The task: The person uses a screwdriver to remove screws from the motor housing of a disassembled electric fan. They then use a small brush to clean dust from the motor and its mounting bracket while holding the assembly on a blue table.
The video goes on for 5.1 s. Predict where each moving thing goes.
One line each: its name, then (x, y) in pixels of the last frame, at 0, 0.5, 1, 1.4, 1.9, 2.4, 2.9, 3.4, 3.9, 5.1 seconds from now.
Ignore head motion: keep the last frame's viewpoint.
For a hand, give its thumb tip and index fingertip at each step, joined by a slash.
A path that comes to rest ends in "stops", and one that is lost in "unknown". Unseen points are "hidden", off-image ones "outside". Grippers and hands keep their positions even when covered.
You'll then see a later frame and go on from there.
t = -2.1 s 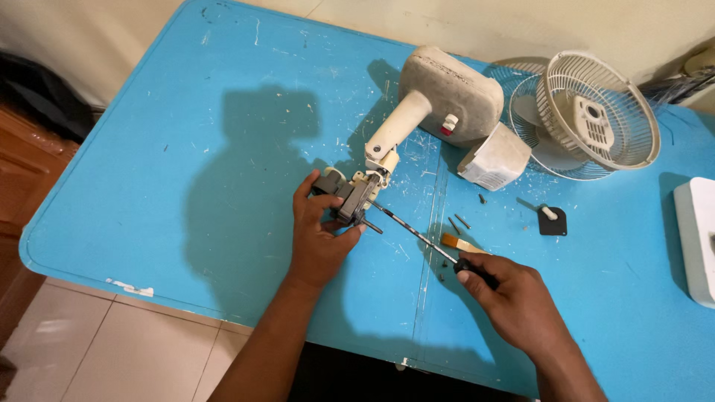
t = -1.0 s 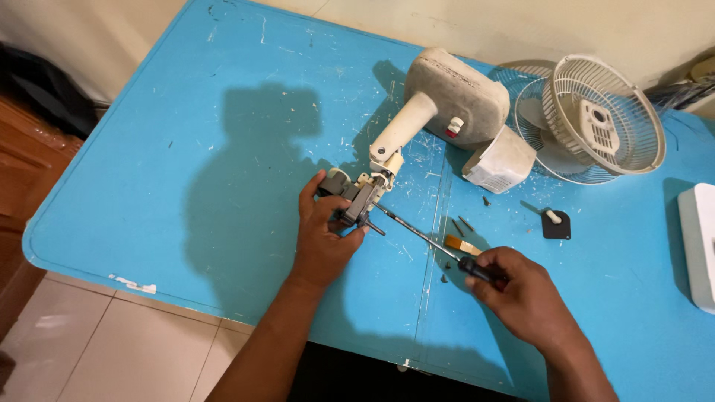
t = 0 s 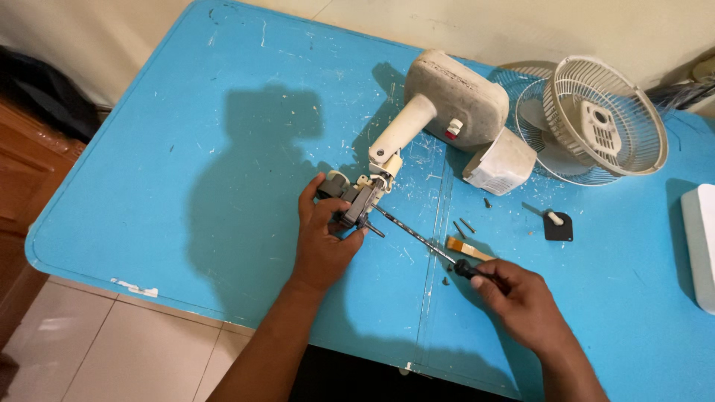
right hand: (475, 284)/(475, 280) (475, 282)/(474, 277) (481, 279)/(479, 274) (481, 286)/(489, 276) (488, 283)/(494, 273) (492, 285)/(498, 271) (488, 285)/(502, 270) (492, 283)/(508, 271) (506, 280)/(515, 271) (516, 275)/(506, 273)

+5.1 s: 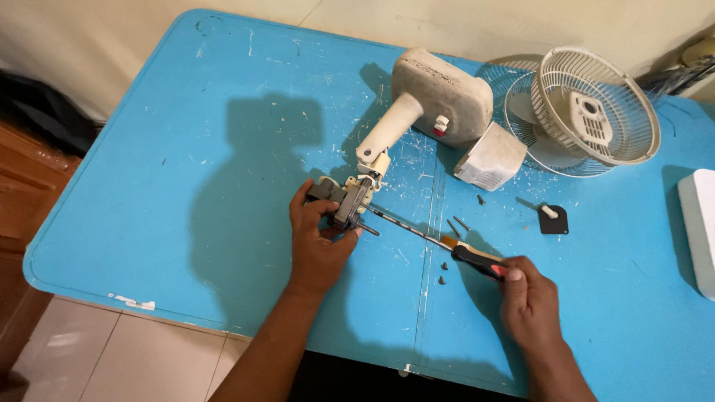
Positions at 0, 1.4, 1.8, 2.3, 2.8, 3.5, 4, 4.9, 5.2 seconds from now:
right hand: (513, 271)/(503, 269) (503, 273)/(501, 271) (509, 269)/(499, 277) (512, 264)/(500, 274) (505, 266)/(494, 272) (499, 281)/(512, 263) (494, 274)/(502, 264) (497, 267)/(491, 263) (498, 267)/(493, 270)

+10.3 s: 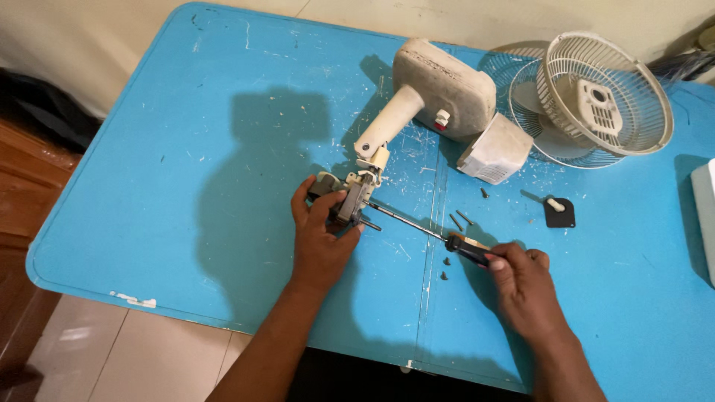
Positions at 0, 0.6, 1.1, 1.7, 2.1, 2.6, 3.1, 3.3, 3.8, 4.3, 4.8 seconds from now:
right hand: (494, 262)/(493, 257) (477, 271)/(491, 253) (483, 264)/(483, 245) (477, 272)/(485, 252) (475, 268)/(486, 249) (477, 265)/(486, 248) (480, 266)/(493, 243) (479, 264)/(489, 242) (479, 267)/(487, 245) (492, 261)/(503, 238) (497, 257)/(504, 247)

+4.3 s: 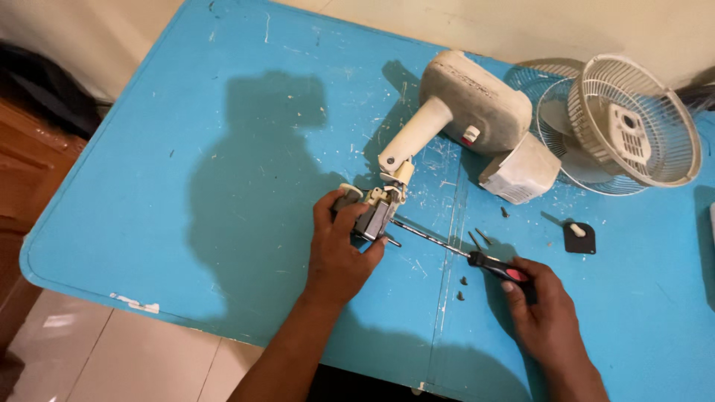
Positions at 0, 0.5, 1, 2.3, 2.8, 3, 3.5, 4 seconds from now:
right hand: (507, 283)/(520, 260) (512, 279)/(520, 269) (514, 281)/(517, 268) (510, 288)/(514, 274) (511, 287)/(517, 275) (507, 284)/(508, 275) (501, 282)/(507, 275) (501, 287)/(511, 270)

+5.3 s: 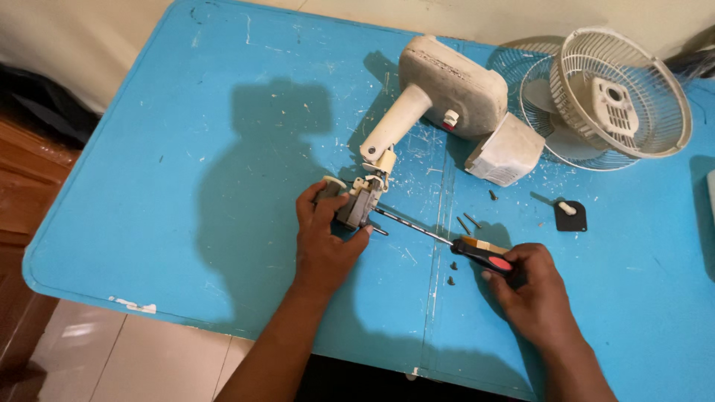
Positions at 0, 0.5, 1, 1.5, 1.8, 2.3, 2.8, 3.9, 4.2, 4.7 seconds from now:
right hand: (487, 273)/(505, 258) (482, 277)/(504, 249) (492, 275)/(503, 252) (493, 272)/(506, 248) (491, 273)/(497, 259) (488, 276)/(495, 261) (491, 275)/(496, 261) (487, 273)/(498, 256) (490, 273)/(496, 250) (504, 268)/(502, 256)

